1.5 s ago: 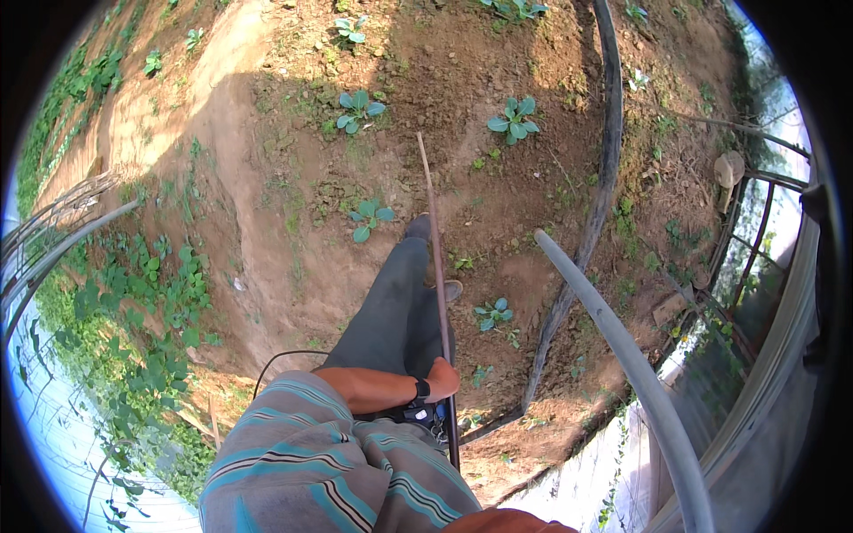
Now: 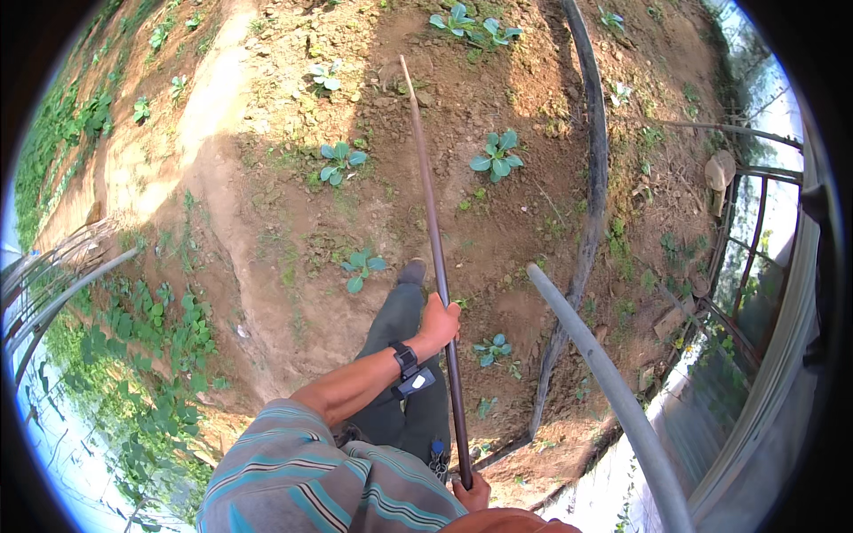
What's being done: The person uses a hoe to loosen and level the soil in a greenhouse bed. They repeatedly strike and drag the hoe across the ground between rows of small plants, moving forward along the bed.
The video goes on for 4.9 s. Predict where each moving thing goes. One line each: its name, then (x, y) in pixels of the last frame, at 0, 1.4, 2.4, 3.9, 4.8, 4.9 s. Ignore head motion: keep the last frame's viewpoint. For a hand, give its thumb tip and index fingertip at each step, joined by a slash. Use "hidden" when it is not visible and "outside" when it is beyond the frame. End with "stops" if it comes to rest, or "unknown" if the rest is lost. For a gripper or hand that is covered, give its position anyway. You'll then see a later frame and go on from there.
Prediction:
long wooden-handled hoe: (437, 260) (428, 297) (380, 342) (440, 353) (432, 368) (429, 374)
left hand: (457, 305)/(448, 306) (449, 358)/(443, 360) (408, 368)/(405, 374) (452, 360)/(444, 359) (449, 392)/(443, 395) (451, 414)/(445, 418)
right hand: (454, 481)/(462, 479) (469, 532)/(475, 531) (490, 527)/(495, 523) (479, 501)/(483, 499) (476, 525)/(482, 522) outside

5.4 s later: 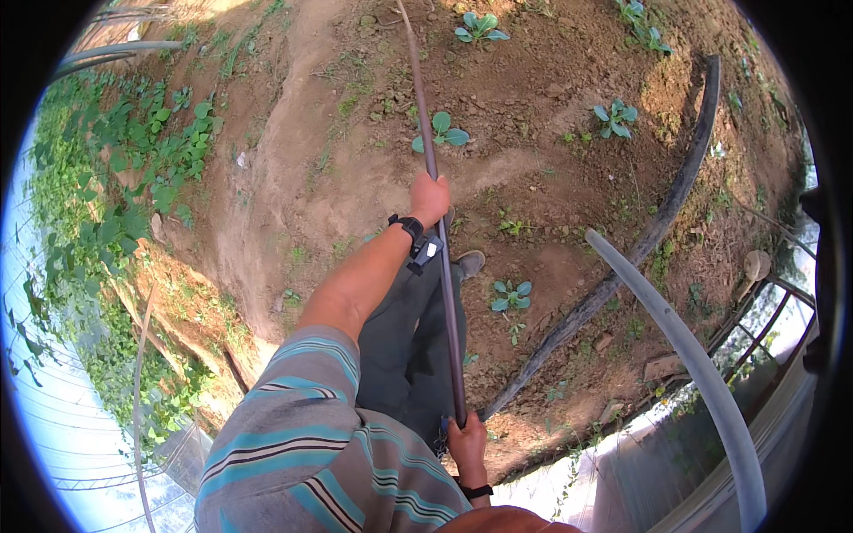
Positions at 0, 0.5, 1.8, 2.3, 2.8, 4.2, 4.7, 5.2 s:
long wooden-handled hoe: (433, 180) (418, 240) (471, 62) (448, 115) (470, 36) (542, 124) (551, 43) (648, 30)
left hand: (443, 183)/(435, 190) (440, 277)/(432, 285) (483, 82)/(473, 89) (465, 154)/(450, 155) (477, 54)/(463, 57) (549, 160)/(532, 156) (554, 64)/(538, 62) (581, 87)/(570, 93)
right hand: (451, 426)/(459, 427) (465, 482)/(471, 480) (470, 316)/(484, 320) (459, 406)/(469, 409) (468, 280)/(477, 286) (441, 421)/(448, 427) (479, 275)/(490, 283) (665, 235)/(669, 230)

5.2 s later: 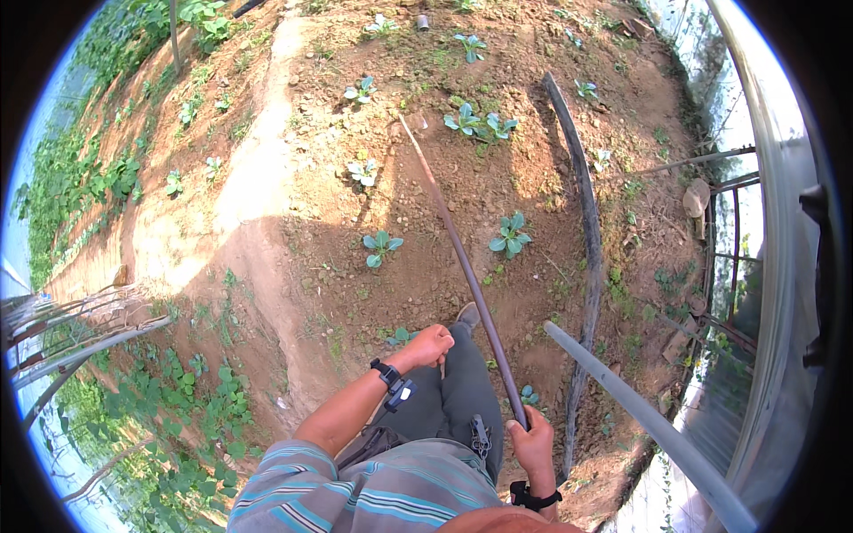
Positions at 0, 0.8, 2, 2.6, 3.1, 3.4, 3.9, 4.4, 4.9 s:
long wooden-handled hoe: (465, 263) (477, 185) (426, 54) (428, 139) (440, 153) (449, 66) (443, 124) (446, 158) (460, 212)
left hand: (451, 341)/(449, 343) (484, 205)/(485, 216) (431, 72)/(429, 79) (437, 163)/(429, 171) (452, 187)/(444, 191) (452, 76)/(447, 84) (447, 148)/(439, 153) (453, 176)/(447, 180) (466, 248)/(456, 251)
right hand: (513, 423)/(522, 410) (582, 386)/(589, 378) (445, 126)/(455, 133) (472, 307)/(482, 308) (457, 344)/(462, 351) (434, 158)/(441, 165) (442, 263)/(451, 266) (440, 332)/(448, 333) (422, 434)/(431, 440)

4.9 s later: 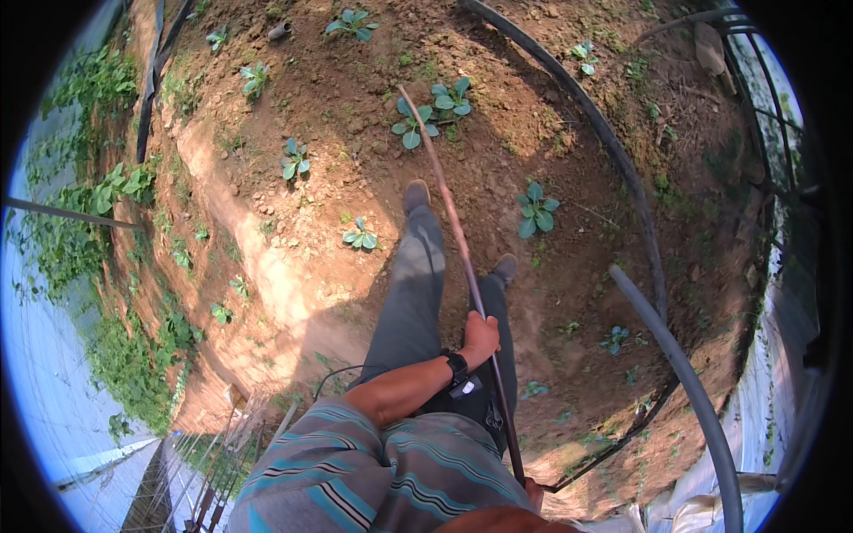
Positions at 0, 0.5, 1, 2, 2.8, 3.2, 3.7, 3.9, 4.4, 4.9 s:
long wooden-handled hoe: (469, 270) (453, 242) (451, 166) (516, 276) (509, 323) (532, 467) outside outside outside (570, 502)
left hand: (493, 316)/(485, 321) (474, 272)/(467, 280) (465, 171)/(462, 182) (529, 317)/(517, 318) (476, 374)/(466, 372) (591, 169)/(584, 168) (595, 239)/(588, 233) (612, 271)/(605, 265) (573, 384)/(600, 382) (575, 395)/(581, 387)
right hand: (512, 487)/(520, 486) (501, 450)/(508, 451) (494, 378)/(504, 373) (511, 480)/(516, 480) (379, 501)/(383, 504) outside outside outside outside outside

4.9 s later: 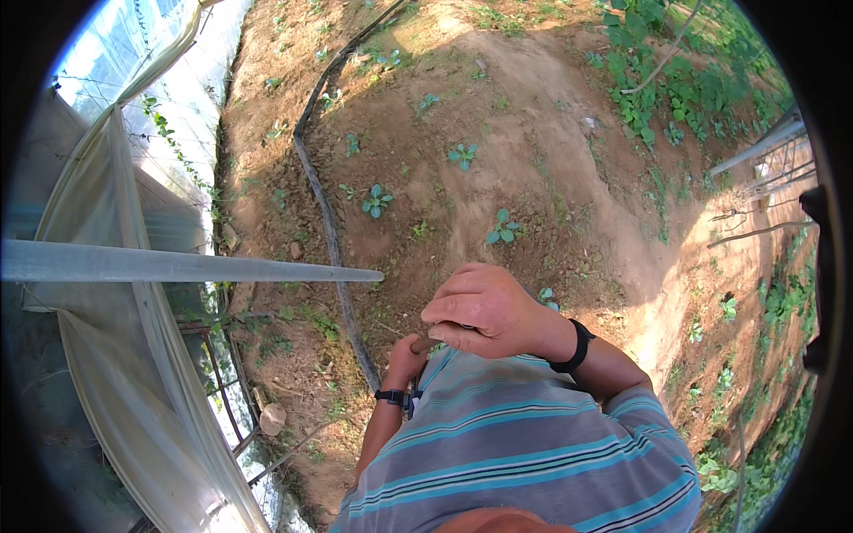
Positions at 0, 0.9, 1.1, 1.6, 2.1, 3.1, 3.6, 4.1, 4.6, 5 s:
long wooden-handled hoe: (426, 341) (505, 129) (477, 89) (437, 60) (420, 22) (423, 59) (447, 68) (454, 46) (452, 124) (445, 88)
left hand: (428, 348)/(424, 349) (500, 178)/(497, 170) (464, 127)/(463, 114) (371, 127)/(372, 129) outside outside outside (430, 104)/(431, 119) (456, 137)/(456, 140) (450, 93)/(446, 98)
right hand: (435, 333)/(427, 318) (760, 127)/(750, 113) (666, 77)/(656, 63) (544, 74)/(541, 71) (461, 6)/outside (518, 46)/(518, 38) (552, 46)/(550, 36) (546, 4)/(548, 8) (564, 142)/(584, 141) (464, 153)/(473, 160)

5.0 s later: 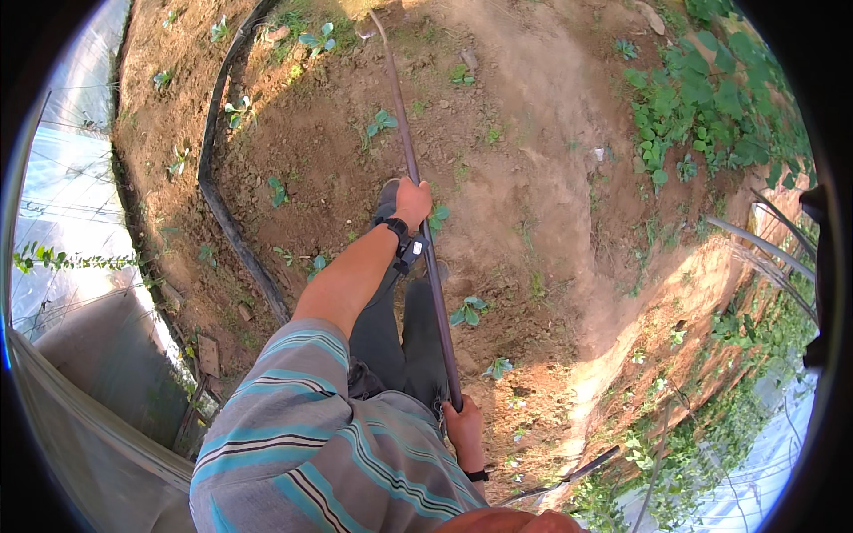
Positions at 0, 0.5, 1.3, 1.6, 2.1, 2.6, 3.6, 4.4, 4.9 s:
long wooden-handled hoe: (418, 200) (454, 296) (481, 284) (435, 198) (428, 156) (441, 150) (461, 101) (392, 41) (340, 21)
left hand: (425, 186)/(417, 191) (465, 351)/(454, 350) (490, 356)/(488, 353) (452, 223)/(453, 224) (445, 186)/(436, 191) (464, 182)/(455, 189) (492, 122)/(485, 132) (414, 49)/(405, 58) (348, 30)/(340, 38)
right hand: (445, 405)/(454, 401) (460, 507)/(461, 508) (470, 514)/(472, 515) (469, 418)/(476, 420) (462, 386)/(469, 395) (513, 395)/(524, 399) (608, 307)/(614, 308) (549, 170)/(561, 175) (455, 103)/(466, 106)

